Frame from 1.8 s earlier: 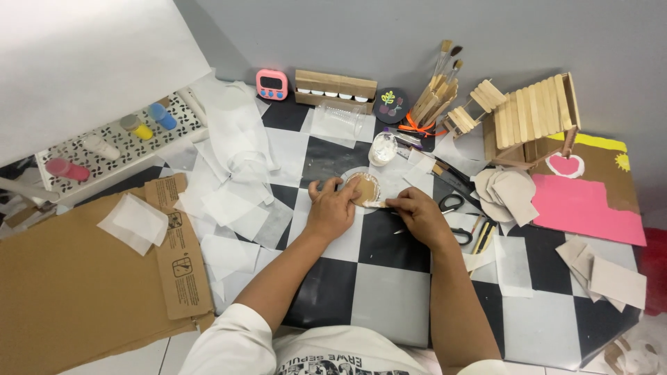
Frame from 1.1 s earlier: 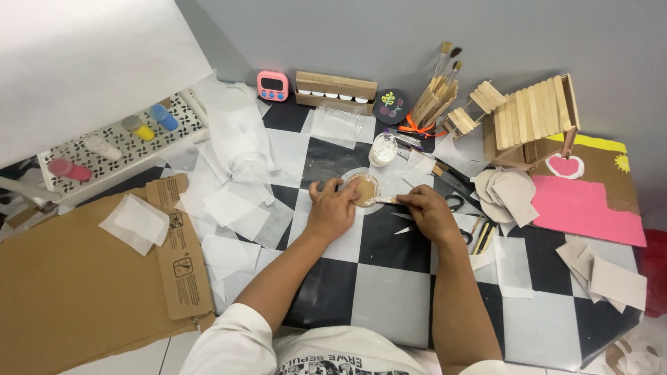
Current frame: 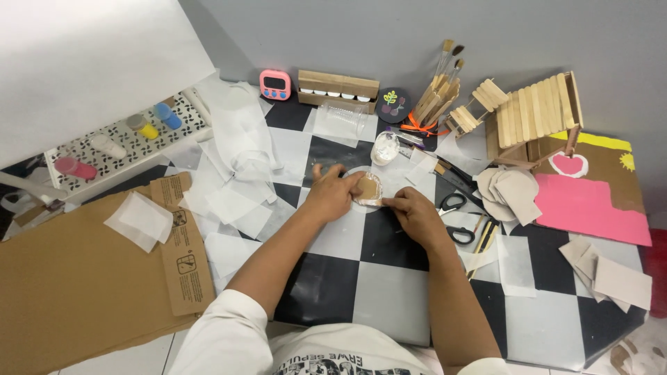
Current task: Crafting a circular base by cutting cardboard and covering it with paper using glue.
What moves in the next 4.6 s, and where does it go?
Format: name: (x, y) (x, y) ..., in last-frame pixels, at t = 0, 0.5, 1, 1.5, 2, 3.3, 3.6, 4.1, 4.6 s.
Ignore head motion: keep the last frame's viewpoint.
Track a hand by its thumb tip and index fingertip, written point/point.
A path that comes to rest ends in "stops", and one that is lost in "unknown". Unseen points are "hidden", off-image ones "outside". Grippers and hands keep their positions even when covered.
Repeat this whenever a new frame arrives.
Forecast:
wooden glue spreader stick: (376, 202) (373, 204) (386, 203) (389, 184) (371, 197) (410, 172) (395, 151) (393, 154) (416, 151)
small jar of white glue: (385, 148) (385, 148) (385, 148) (385, 148) (385, 148) (385, 148) (385, 148) (385, 154) (395, 159)
left hand: (345, 191)/(363, 175) (347, 188)/(365, 175) (354, 191)/(362, 190) (357, 192)/(365, 197) (350, 185)/(367, 170) (361, 191)/(370, 190) (376, 173)/(362, 136) (379, 166)/(368, 127) (361, 163)/(363, 148)
right hand: (394, 207)/(384, 203) (389, 213)/(379, 209) (403, 208)/(393, 202) (408, 190)/(396, 184) (391, 203)/(379, 197) (424, 182)/(415, 174) (404, 149)/(398, 151) (402, 157)/(398, 146) (426, 161)/(421, 150)

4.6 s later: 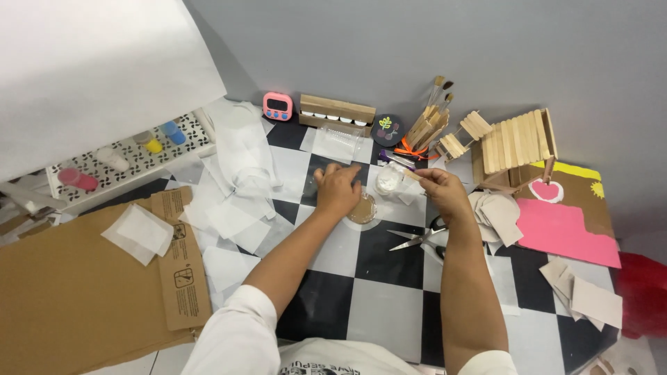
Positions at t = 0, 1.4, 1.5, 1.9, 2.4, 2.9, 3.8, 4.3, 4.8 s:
wooden glue spreader stick: (410, 174) (365, 202) (363, 205) (363, 206) (370, 199) (365, 207) (365, 213) (370, 218) (372, 217)
left hand: (357, 182)/(359, 169) (375, 239)/(356, 215) (376, 239)/(357, 216) (376, 240)/(357, 216) (377, 239)/(356, 216) (375, 239)/(358, 216) (359, 200)/(359, 182) stops
right hand: (418, 183)/(414, 173) (379, 207)/(372, 200) (377, 211)/(371, 203) (376, 211)/(371, 204) (383, 210)/(377, 201) (381, 213)/(374, 206) (380, 218)/(373, 212) (385, 220)/(378, 213) (387, 220)/(380, 213)

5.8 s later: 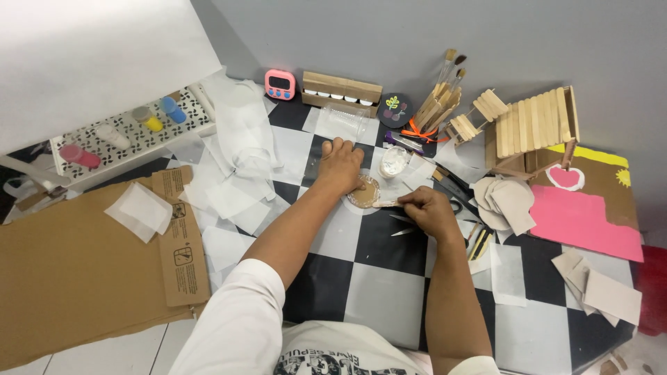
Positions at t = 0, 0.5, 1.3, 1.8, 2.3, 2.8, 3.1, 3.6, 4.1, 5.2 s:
wooden glue spreader stick: (391, 204) (380, 204) (381, 203) (382, 201) (382, 201) (394, 196) (397, 186) (377, 182) (375, 186) (416, 181)
left hand: (361, 185)/(356, 163) (361, 185)/(357, 161) (362, 185)/(355, 163) (361, 185)/(356, 163) (362, 185)/(356, 162) (362, 184)/(360, 171) (361, 185)/(357, 180) (363, 205)/(363, 195) stops
right hand: (406, 205)/(399, 198) (395, 208)/(389, 200) (391, 206)/(387, 203) (393, 203)/(390, 199) (391, 204)/(389, 199) (403, 202)/(402, 195) (406, 194)/(403, 186) (389, 193)/(384, 187) (387, 197)/(381, 192) (430, 189)/(424, 181)

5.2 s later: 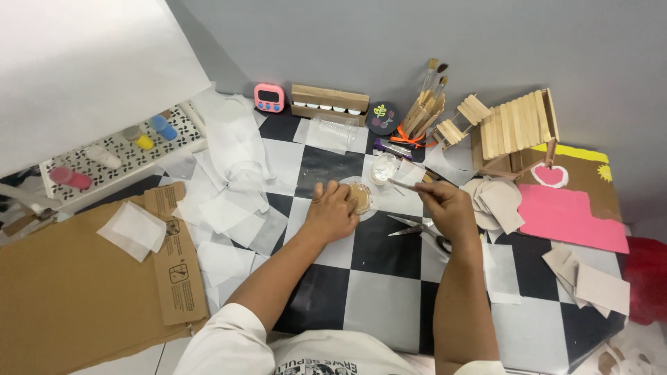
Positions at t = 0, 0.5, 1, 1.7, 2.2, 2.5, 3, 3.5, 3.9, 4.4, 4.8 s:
wooden glue spreader stick: (406, 186) (396, 166) (387, 163) stops
right hand: (420, 193)/(414, 186) (409, 163)/(411, 163) (394, 202)/(387, 202) (393, 204)/(383, 201) (390, 203)/(376, 201) (387, 203)/(372, 202) (386, 202)/(370, 198) (395, 199)/(381, 198) (390, 201)/(374, 198) (387, 201)/(367, 194) (397, 198)/(384, 195)

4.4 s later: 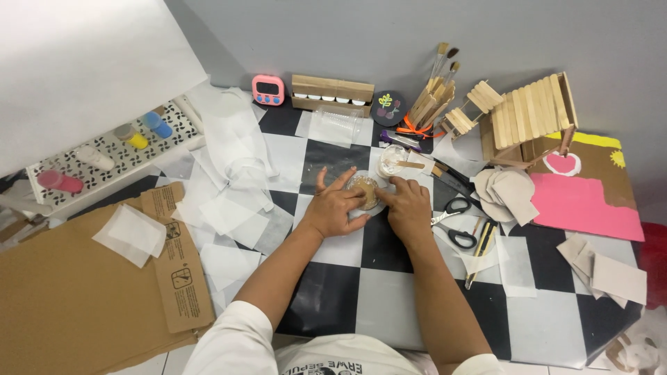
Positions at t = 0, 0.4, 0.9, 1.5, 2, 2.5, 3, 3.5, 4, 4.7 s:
right hand: (395, 197)/(374, 190) (406, 193)/(392, 190) (400, 196)/(383, 189) (395, 195)/(376, 188) (404, 190)/(391, 172) (400, 192)/(386, 181) (387, 192)/(377, 180) (391, 196)/(402, 165) (383, 202)/(387, 170) (392, 193)/(394, 160)

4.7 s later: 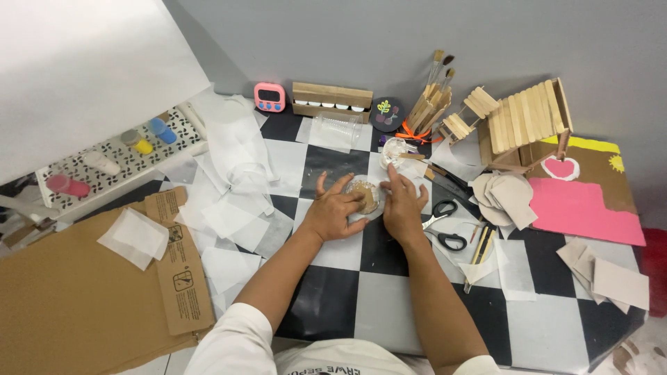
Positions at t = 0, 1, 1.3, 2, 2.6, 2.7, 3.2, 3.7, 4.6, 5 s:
wooden glue spreader stick: (411, 156) (411, 156) (411, 156) (411, 156) (411, 156) (411, 156) (399, 155) (393, 183) (391, 189) (388, 194)
right hand: (391, 197)/(392, 165) (387, 195)/(403, 161) (377, 203)/(385, 169) (385, 198)/(379, 169) (407, 189)/(413, 193) (408, 187)/(410, 191) (403, 148)/(404, 145) (419, 176)/(413, 179) (410, 182)/(408, 182) (401, 193)/(407, 185)

